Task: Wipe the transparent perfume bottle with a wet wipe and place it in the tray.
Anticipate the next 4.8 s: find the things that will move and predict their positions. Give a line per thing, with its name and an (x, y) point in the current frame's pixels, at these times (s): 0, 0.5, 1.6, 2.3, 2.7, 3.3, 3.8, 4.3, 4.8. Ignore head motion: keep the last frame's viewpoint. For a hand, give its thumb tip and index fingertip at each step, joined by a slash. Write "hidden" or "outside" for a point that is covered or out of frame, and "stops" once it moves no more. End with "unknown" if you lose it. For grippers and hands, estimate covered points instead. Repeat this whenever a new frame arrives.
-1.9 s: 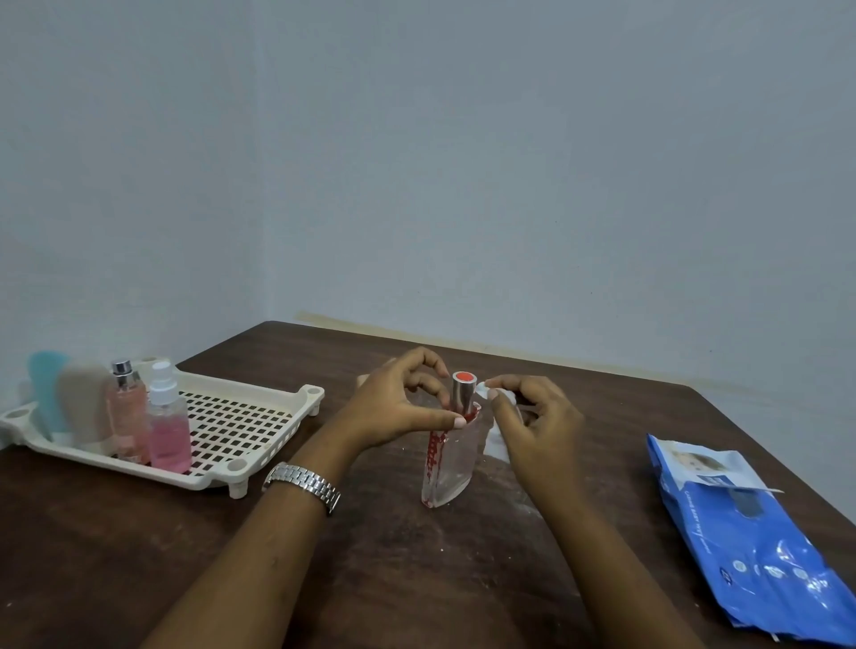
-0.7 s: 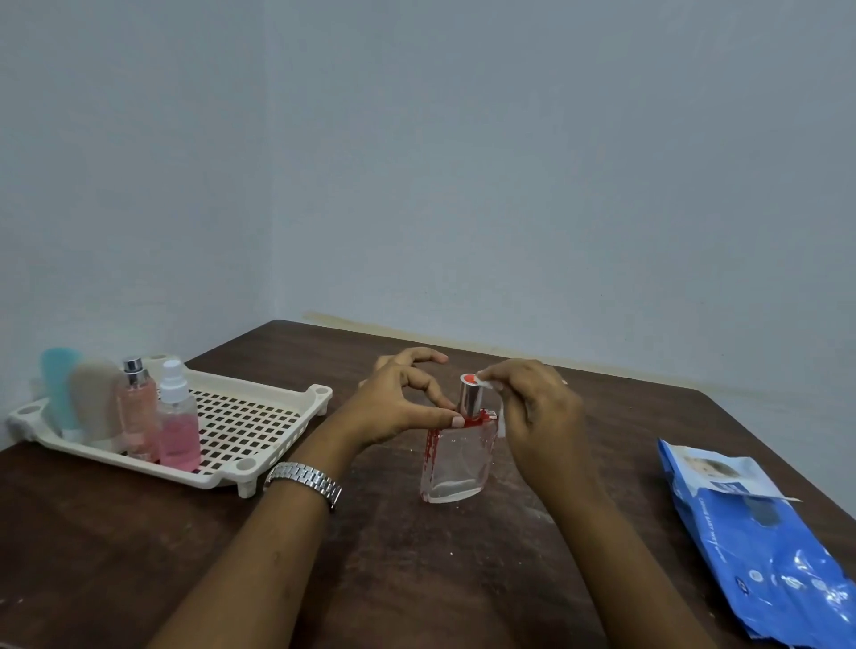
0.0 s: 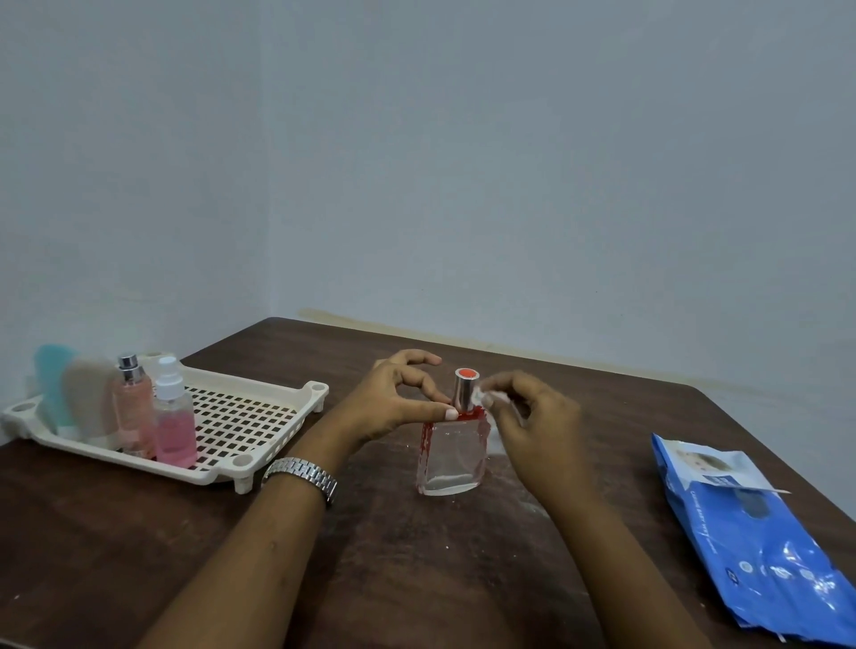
clear perfume bottle with red trim: (453, 442) (457, 441) (454, 440) (438, 436) (444, 436) (451, 445) (448, 434) (444, 428) (434, 429)
white wet wipe: (490, 418) (503, 443) (498, 483) (482, 433) (498, 395) (466, 420) (438, 419) (435, 489) (476, 498)
left hand: (456, 416)/(446, 411) (465, 415)/(463, 392) (472, 411)/(479, 392) (410, 367)/(446, 386) (411, 357)/(457, 381) (462, 378)/(489, 382) (456, 369)/(477, 389) (441, 367)/(462, 384) (426, 373)/(440, 392)
right hand: (489, 393)/(478, 387) (495, 401)/(490, 400) (492, 436)/(484, 440) (485, 399)/(477, 393) (494, 400)/(478, 382) (480, 400)/(461, 387) (451, 471)/(429, 444) (444, 505)/(427, 496) (477, 496)/(467, 500)

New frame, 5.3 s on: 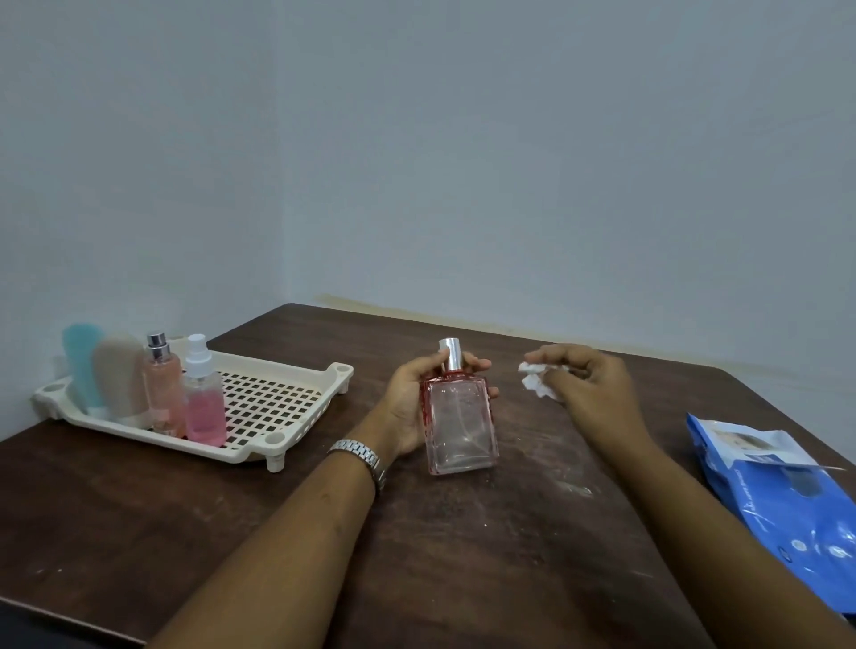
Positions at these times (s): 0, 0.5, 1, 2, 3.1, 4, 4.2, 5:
white wet wipe: (538, 380) (530, 381) (505, 409) (498, 401) (486, 395) (470, 398) (479, 387) (452, 394)
right hand: (540, 367)/(526, 358) (517, 383)/(521, 366) (494, 409)/(484, 390) (491, 398)/(477, 381) (487, 393)/(478, 377) (473, 397)/(466, 382) (481, 388)/(473, 371) (457, 395)/(446, 381)

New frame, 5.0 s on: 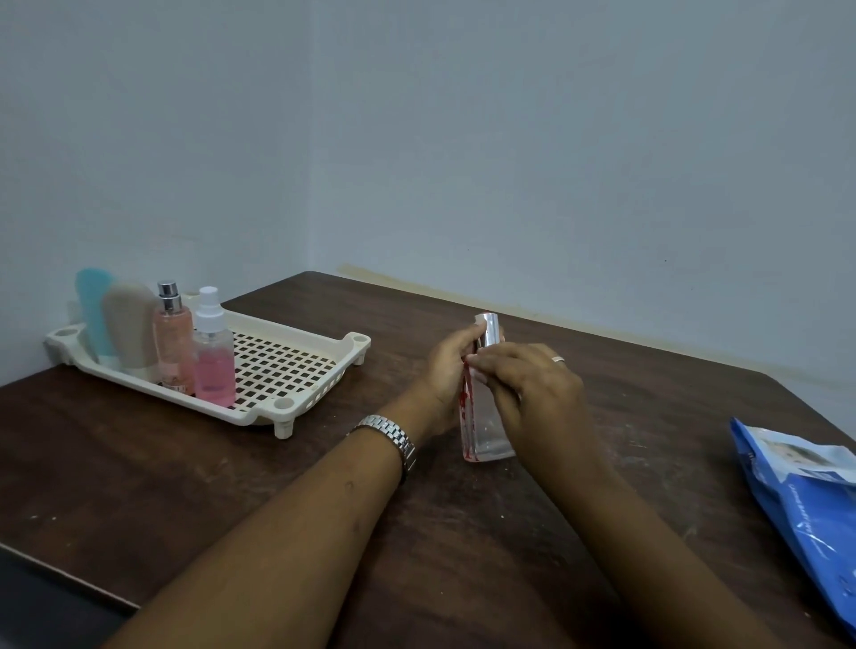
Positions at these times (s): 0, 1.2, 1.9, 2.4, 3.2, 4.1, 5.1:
white wet wipe: (477, 372) (492, 373) (509, 369) (530, 376) (522, 390) (535, 399) (503, 391)
left hand: (486, 323)/(511, 350) (494, 323)/(511, 335) (492, 322)/(511, 335) (491, 320)/(511, 340) (482, 319)/(499, 328) (471, 321)/(490, 341) (467, 325)/(501, 358)
right hand: (484, 374)/(472, 358) (484, 371)/(498, 357) (490, 362)/(508, 345) (508, 366)/(518, 357) (507, 380)/(504, 366) (521, 387)/(517, 382) (482, 411)/(465, 399)

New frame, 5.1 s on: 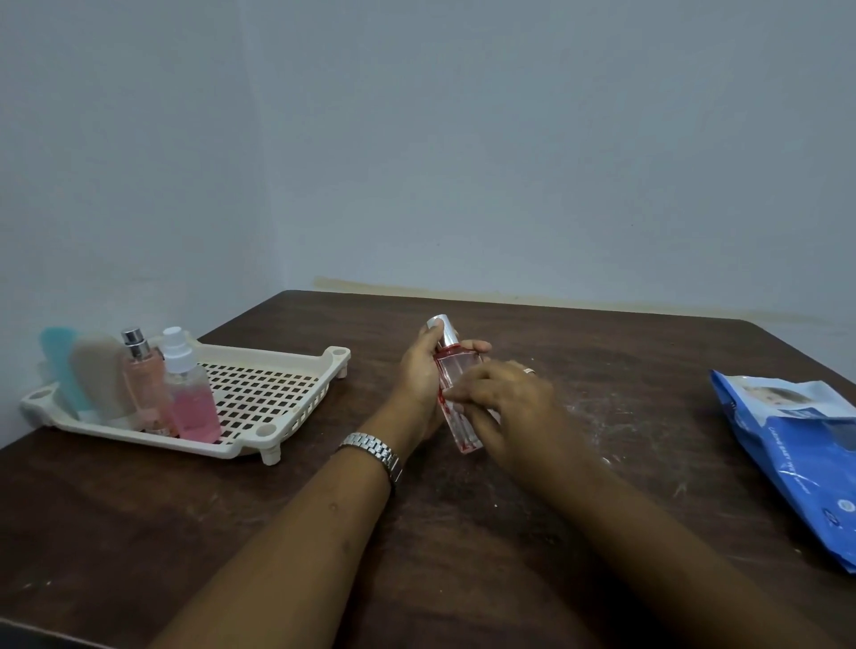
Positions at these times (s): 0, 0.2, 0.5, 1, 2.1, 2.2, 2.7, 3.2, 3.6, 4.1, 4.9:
white wet wipe: (481, 381) (474, 381) (472, 389) (469, 402) (516, 417) (515, 416) (505, 408) (475, 391) (484, 426) (510, 413) (522, 413)
left hand: (439, 322)/(479, 349) (442, 326)/(479, 351) (443, 320)/(458, 338) (444, 321)/(462, 341) (428, 326)/(452, 341) (426, 325)/(456, 342) (418, 329)/(468, 355) (420, 324)/(467, 347) (419, 327)/(467, 353) (416, 327)/(460, 349) (417, 332)/(445, 344)
right hand: (462, 404)/(444, 396) (478, 377)/(464, 366) (461, 404)/(445, 398) (468, 399)/(455, 389) (506, 408)/(509, 411) (504, 410)/(509, 412) (481, 405)/(475, 404) (474, 382)/(458, 373) (480, 421)/(460, 418) (480, 426)/(468, 423) (505, 422)/(500, 408)

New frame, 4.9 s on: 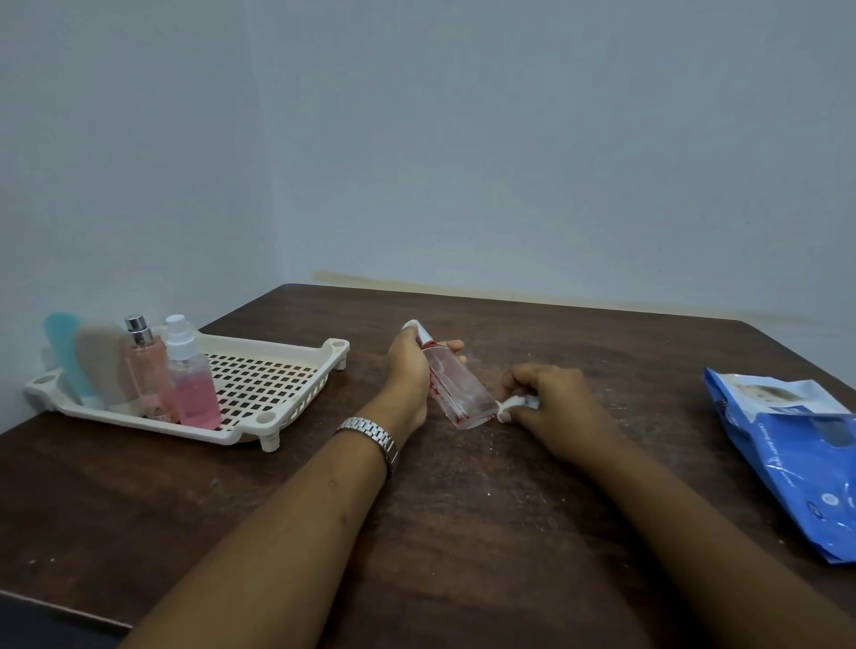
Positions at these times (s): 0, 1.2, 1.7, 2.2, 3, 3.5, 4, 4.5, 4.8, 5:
clear perfume bottle with red trim: (453, 380) (452, 381) (450, 380) (454, 383) (492, 392) (478, 390) (456, 369) (442, 356) (453, 365) (463, 370)
white wet wipe: (516, 405) (500, 414) (497, 415) (504, 401) (528, 348) (528, 411) (496, 415) (473, 414) (492, 395) (500, 394)
left hand: (415, 326)/(442, 338) (413, 329)/(429, 339) (415, 330)/(438, 343) (425, 316)/(464, 336) (490, 319)/(495, 328) (458, 317)/(469, 329) (414, 305)/(430, 308) (400, 299)/(421, 302) (440, 289)/(459, 295) (459, 292)/(475, 300)
right hand: (500, 415)/(495, 401) (485, 425)/(503, 389) (482, 426)/(502, 390) (494, 407)/(491, 390) (526, 343)/(532, 324) (522, 404)/(527, 384) (493, 403)/(500, 384) (482, 406)/(488, 380) (500, 388)/(501, 364) (507, 386)/(504, 363)

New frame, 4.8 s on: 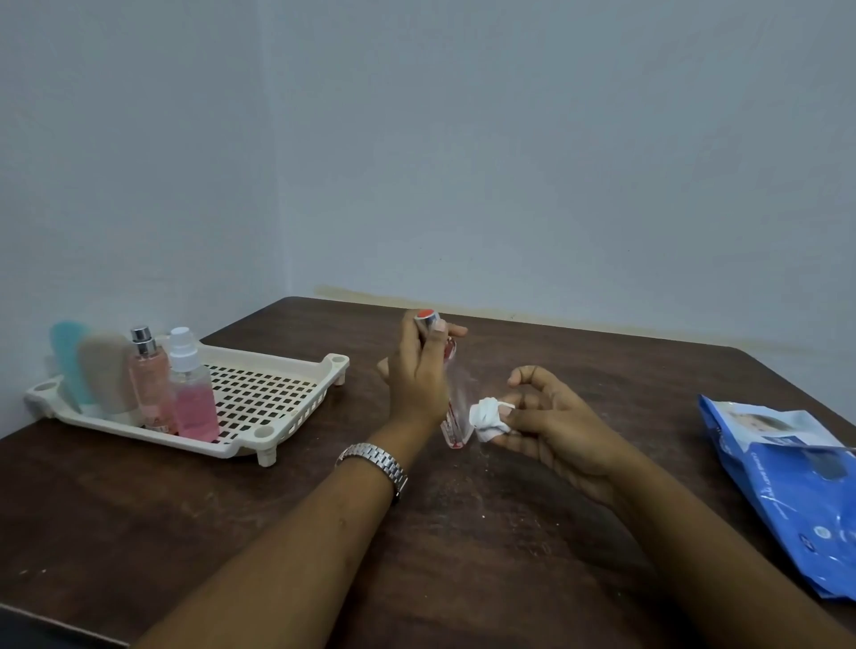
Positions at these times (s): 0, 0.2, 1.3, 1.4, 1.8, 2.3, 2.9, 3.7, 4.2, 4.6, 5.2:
clear perfume bottle with red trim: (452, 387) (461, 392) (446, 391) (450, 393) (449, 388) (445, 382) (473, 392) (487, 397) (481, 400) (489, 399) (466, 397)
white wet wipe: (490, 418) (497, 416) (510, 369) (504, 371) (498, 392) (507, 408) (543, 378) (536, 348) (484, 373) (524, 351) (515, 366)
left hand: (441, 311)/(460, 318) (460, 315)/(476, 323) (483, 335)/(453, 358) (488, 338)/(463, 362) (464, 324)/(460, 343) (435, 317)/(436, 332) (467, 324)/(488, 335) (491, 340)/(516, 349) (447, 312)/(516, 344) (483, 315)/(521, 346) (451, 321)/(478, 354)
right hand: (497, 410)/(499, 386) (505, 408)/(502, 385) (509, 369)/(502, 351) (500, 370)/(494, 352) (489, 394)/(486, 385) (501, 405)/(501, 403) (530, 374)/(531, 369) (542, 354)/(532, 336) (494, 381)/(478, 363) (536, 351)/(514, 344) (510, 370)/(507, 356)

